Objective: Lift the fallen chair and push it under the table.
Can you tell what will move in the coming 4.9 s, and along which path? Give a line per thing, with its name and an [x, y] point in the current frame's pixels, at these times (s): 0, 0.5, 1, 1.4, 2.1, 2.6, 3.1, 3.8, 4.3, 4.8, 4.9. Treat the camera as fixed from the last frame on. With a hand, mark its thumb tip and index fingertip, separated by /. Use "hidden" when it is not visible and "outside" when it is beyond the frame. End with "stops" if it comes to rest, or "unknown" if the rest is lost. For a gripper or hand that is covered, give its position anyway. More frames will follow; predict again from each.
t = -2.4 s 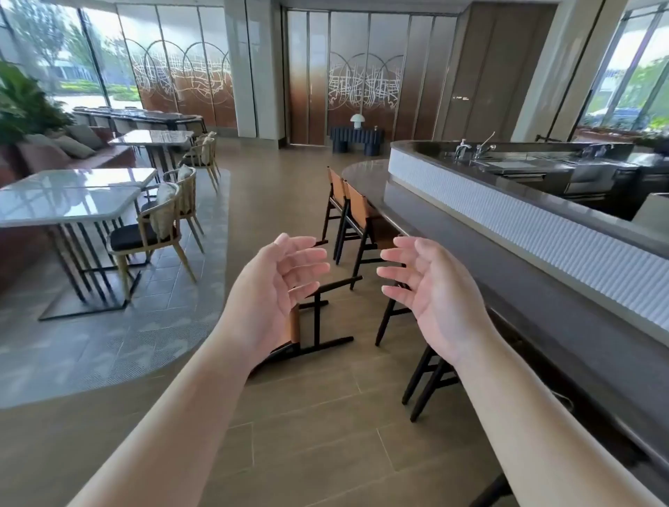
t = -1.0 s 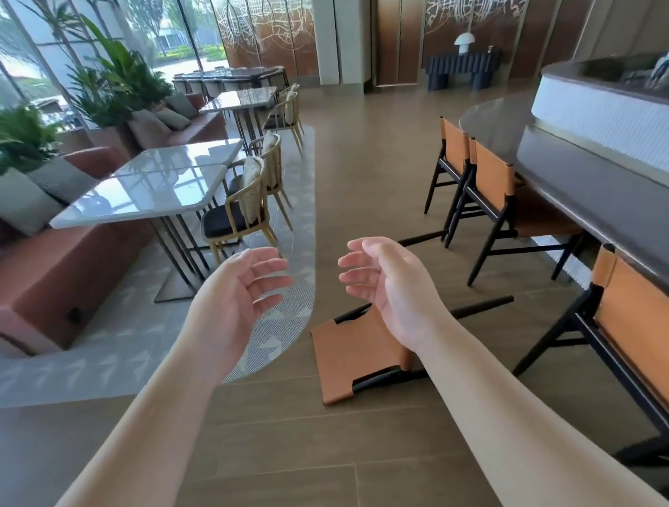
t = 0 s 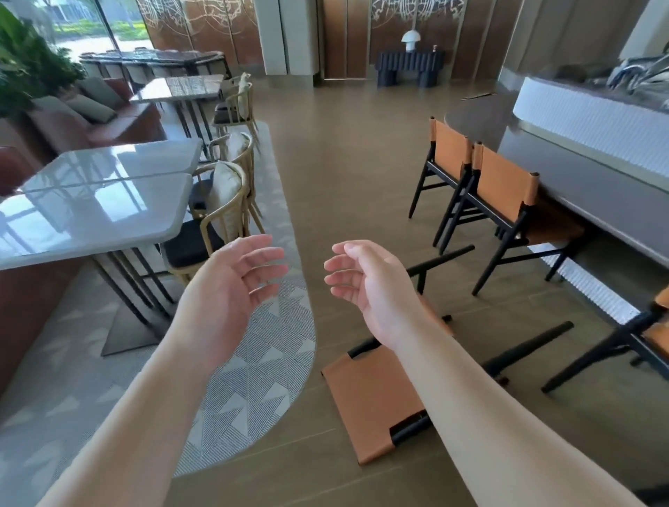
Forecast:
left hand: [246, 246]/[273, 242] [221, 212]/[235, 209] [298, 179]/[311, 180] [352, 179]/[365, 183] [356, 189]/[365, 193] [364, 256]/[371, 262] [373, 321]/[378, 324] [363, 376]/[367, 376] [333, 393]/[353, 389] stops
right hand: [346, 250]/[332, 253] [295, 216]/[283, 218] [351, 194]/[342, 193] [398, 201]/[390, 201] [373, 207]/[371, 207] [378, 279]/[377, 277] [381, 339]/[381, 336] [361, 393]/[364, 395] [349, 431]/[360, 407] [343, 426]/[357, 404] [342, 426]/[357, 404]

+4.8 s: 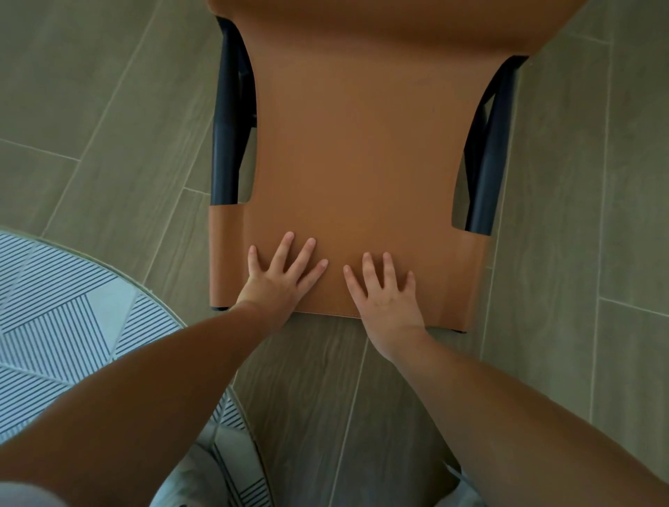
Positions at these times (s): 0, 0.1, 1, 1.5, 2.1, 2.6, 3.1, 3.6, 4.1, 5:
left hand: [282, 304]/[319, 254] [281, 302]/[320, 254] [266, 281]/[348, 191] outside unknown
right hand: [369, 321]/[351, 264] [368, 322]/[350, 263] [445, 294]/[393, 206] outside unknown

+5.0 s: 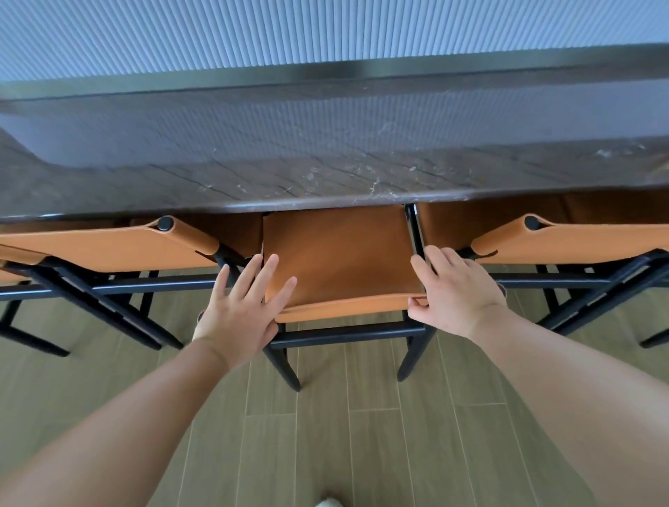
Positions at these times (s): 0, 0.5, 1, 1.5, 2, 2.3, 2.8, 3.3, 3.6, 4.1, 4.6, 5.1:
left hand: [266, 324]/[284, 277] [277, 263]/[273, 211] [269, 212]/[256, 158] [278, 201]/[248, 137] [295, 187]/[260, 135] [300, 186]/[265, 149] [282, 190]/[251, 165] [293, 188]/[263, 165] [301, 207]/[273, 185] [290, 204]/[263, 178] [302, 209]/[273, 186] [296, 231]/[269, 200]
right hand: [415, 306]/[424, 268] [405, 248]/[418, 218] [374, 222]/[388, 194] [374, 211]/[386, 180] [389, 189]/[399, 159] [394, 185]/[404, 162] [375, 192]/[385, 176] [388, 189]/[397, 166] [397, 195]/[406, 168] [383, 200]/[391, 171] [390, 205]/[400, 185] [387, 230]/[398, 209]

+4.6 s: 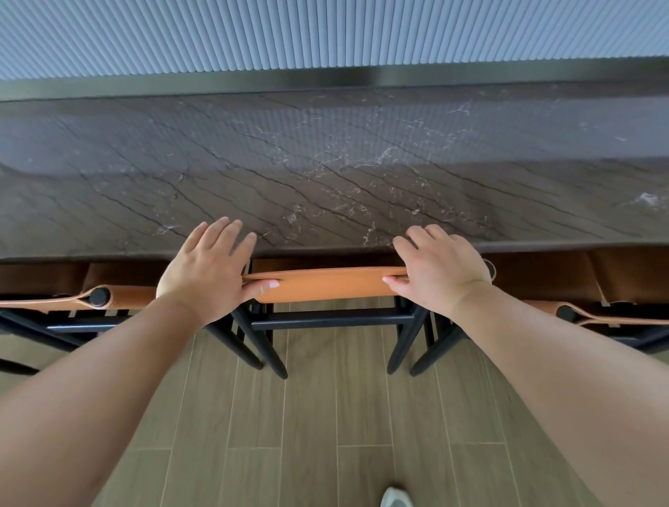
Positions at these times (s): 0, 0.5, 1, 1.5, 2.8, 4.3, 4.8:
left hand: [275, 280]/[243, 241] [268, 305]/[238, 259] [263, 306]/[229, 255] [253, 379]/[234, 338] unknown
right hand: [385, 275]/[399, 245] [380, 305]/[395, 275] [379, 307]/[388, 261] [377, 354]/[377, 317] unknown

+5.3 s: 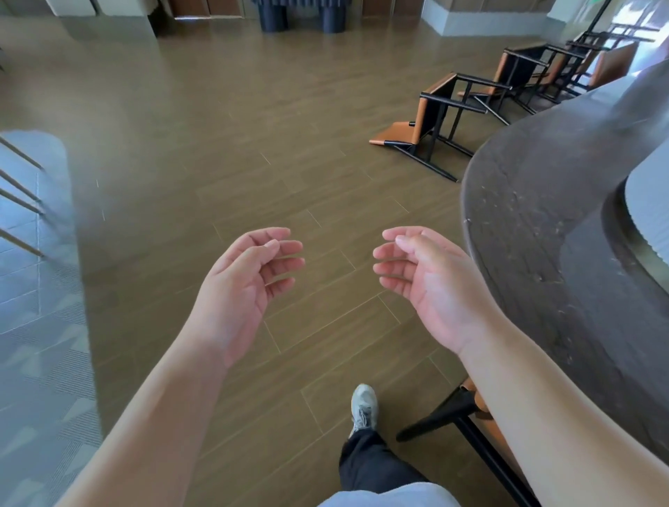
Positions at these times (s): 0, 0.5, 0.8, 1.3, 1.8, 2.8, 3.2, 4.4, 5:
left hand: [271, 249]/[289, 236] [325, 101]/[335, 95] [313, 74]/[319, 73] [269, 32]/[277, 30] [244, 12]/[251, 11] outside outside outside outside
right hand: [400, 243]/[384, 235] [393, 106]/[383, 100] [377, 81]/[369, 78] [318, 39]/[312, 36] [290, 6]/[288, 11] outside outside outside outside

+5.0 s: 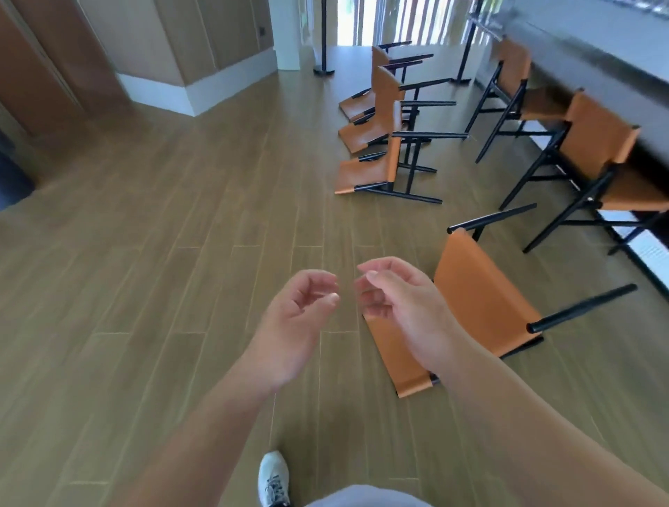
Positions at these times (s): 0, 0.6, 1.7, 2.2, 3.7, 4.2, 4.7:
left hand: [336, 298]/[340, 287] [326, 224]/[338, 208] [414, 178]/[431, 166] [387, 184]/[408, 174] [379, 332]/[387, 330] [371, 341]/[388, 338] [371, 334]/[391, 338]
right hand: [368, 277]/[356, 275] [359, 205]/[357, 203] [434, 175]/[450, 175] [392, 196]/[413, 195] [387, 355]/[395, 354] [384, 373]/[394, 361] [389, 369]/[400, 356]

